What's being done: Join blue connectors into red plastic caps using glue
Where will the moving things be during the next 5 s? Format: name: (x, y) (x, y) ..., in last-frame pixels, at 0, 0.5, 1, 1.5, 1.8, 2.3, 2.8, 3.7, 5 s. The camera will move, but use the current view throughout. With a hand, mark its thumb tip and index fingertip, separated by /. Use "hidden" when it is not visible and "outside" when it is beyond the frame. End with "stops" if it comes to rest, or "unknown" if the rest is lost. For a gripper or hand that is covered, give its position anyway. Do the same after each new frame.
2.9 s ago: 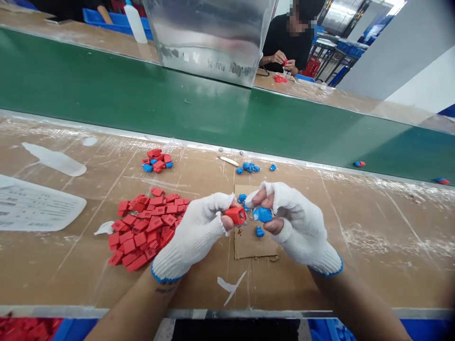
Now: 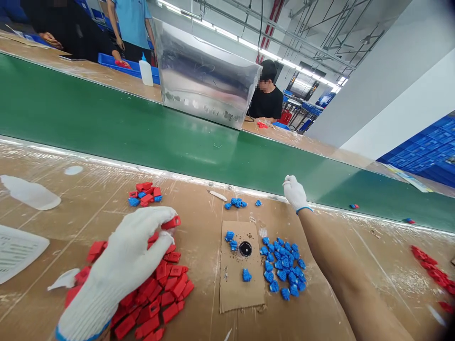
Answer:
red plastic cap: (171, 223) (200, 241) (217, 253) (214, 251) (213, 250) (210, 244) (208, 243) (208, 242) (229, 269)
blue connector: hidden hidden hidden (278, 280) (313, 260) (260, 241) (250, 247) (249, 249) (248, 267)
left hand: (164, 229)/(174, 219) (189, 246)/(203, 242) (210, 259)/(219, 254) (209, 256)/(219, 248) (207, 256)/(217, 247) (204, 250)/(215, 239) (202, 248)/(212, 239) (202, 247)/(214, 237) (230, 270)/(227, 281)
right hand: (278, 177)/(279, 174) (307, 190)/(301, 187) (278, 273)/(275, 281) (287, 281)/(278, 283) (315, 261)/(308, 257) (261, 241)/(258, 244) (262, 244)/(252, 249) (260, 245)/(251, 252) (245, 274)/(249, 271)

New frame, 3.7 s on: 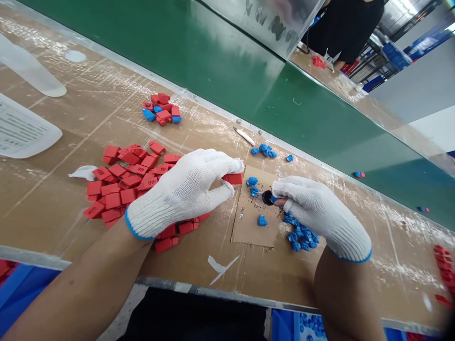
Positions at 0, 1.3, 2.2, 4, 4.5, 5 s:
red plastic cap: (232, 178) (255, 208) (256, 216) hidden hidden hidden
blue connector: (274, 199) (291, 213) (270, 221) hidden hidden hidden
red plastic cap: hidden hidden hidden hidden (160, 143) (161, 130)
left hand: (225, 180)/(239, 175) (271, 212)/(254, 221) (266, 214)/(252, 231) (154, 169)/(166, 161) (159, 142)/(159, 141) (154, 124)/(156, 126)
right hand: (289, 198)/(277, 202) (299, 222)/(298, 220) (271, 230)/(281, 238) unknown

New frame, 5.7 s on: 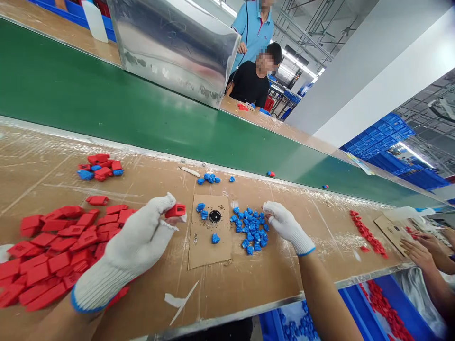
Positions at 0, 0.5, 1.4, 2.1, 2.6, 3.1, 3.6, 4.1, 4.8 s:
red plastic cap: (176, 210) (182, 211) (169, 203) (170, 202) (170, 202) (171, 202) (171, 203) (173, 203) (198, 224)
blue connector: hidden (260, 207) (219, 210) (217, 213) (213, 214) (213, 214) (220, 213) (219, 210) (213, 216)
left hand: (172, 214)/(175, 204) (175, 216)/(184, 204) (167, 205)/(172, 201) (168, 205)/(175, 197) (170, 205)/(175, 198) (170, 207)/(175, 198) (171, 207)/(176, 197) (169, 209)/(178, 199) (194, 228)/(195, 230)
right hand: (269, 219)/(262, 216) (263, 212)/(258, 209) (227, 210)/(228, 215) (231, 215)/(220, 212) (227, 216)/(219, 214) (227, 217)/(219, 216) (229, 213)/(229, 211) (226, 211)/(226, 211) (212, 223)/(229, 215)

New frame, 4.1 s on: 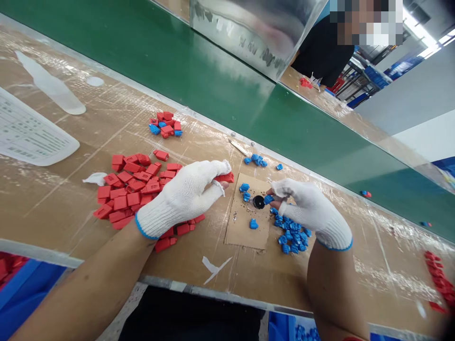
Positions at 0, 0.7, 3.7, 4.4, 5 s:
red plastic cap: (225, 177) (249, 208) hidden hidden (346, 179)
blue connector: (269, 199) (275, 207) hidden hidden (342, 177)
left hand: (221, 182)/(230, 174) (246, 210)/(247, 214) (184, 172)/(187, 164) (180, 183)/(191, 180) (180, 176)/(187, 175)
right hand: (276, 202)/(277, 202) (278, 215)/(302, 214) (415, 203)/(415, 192) (312, 155)/(317, 155) (371, 205)/(357, 198)

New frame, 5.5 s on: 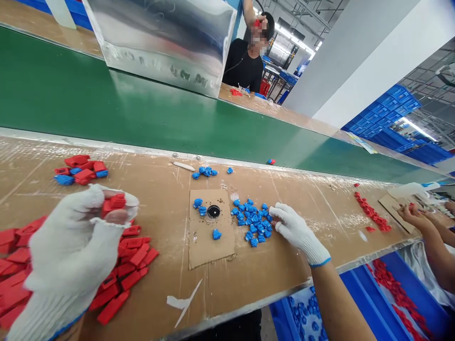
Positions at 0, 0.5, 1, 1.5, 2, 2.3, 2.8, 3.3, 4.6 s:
red plastic cap: (114, 203) (145, 215) (114, 210) (136, 205) (132, 206) (132, 204) (136, 208) (181, 227) (175, 233)
blue connector: hidden hidden (214, 198) (213, 209) (211, 211) (217, 208) (217, 208) (203, 213) (185, 232)
left hand: (128, 210)/(125, 206) (155, 215)/(146, 206) (121, 205)/(117, 197) (144, 203)/(126, 202) (142, 203)/(123, 206) (141, 201)/(121, 204) (144, 207)/(128, 206) (187, 235)/(175, 224) (174, 222)/(177, 245)
right hand: (277, 222)/(268, 216) (281, 206)/(278, 206) (230, 202)/(228, 211) (229, 209)/(211, 211) (227, 210)/(212, 212) (227, 207)/(219, 205) (231, 207)/(221, 207) (201, 222)/(207, 216) (194, 230)/(200, 250)

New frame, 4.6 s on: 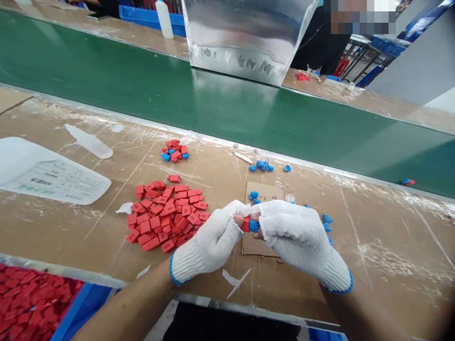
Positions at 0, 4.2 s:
red plastic cap: (245, 224) (375, 176)
blue connector: (255, 225) (369, 175)
left hand: (247, 213)/(244, 234) (219, 199)/(217, 193)

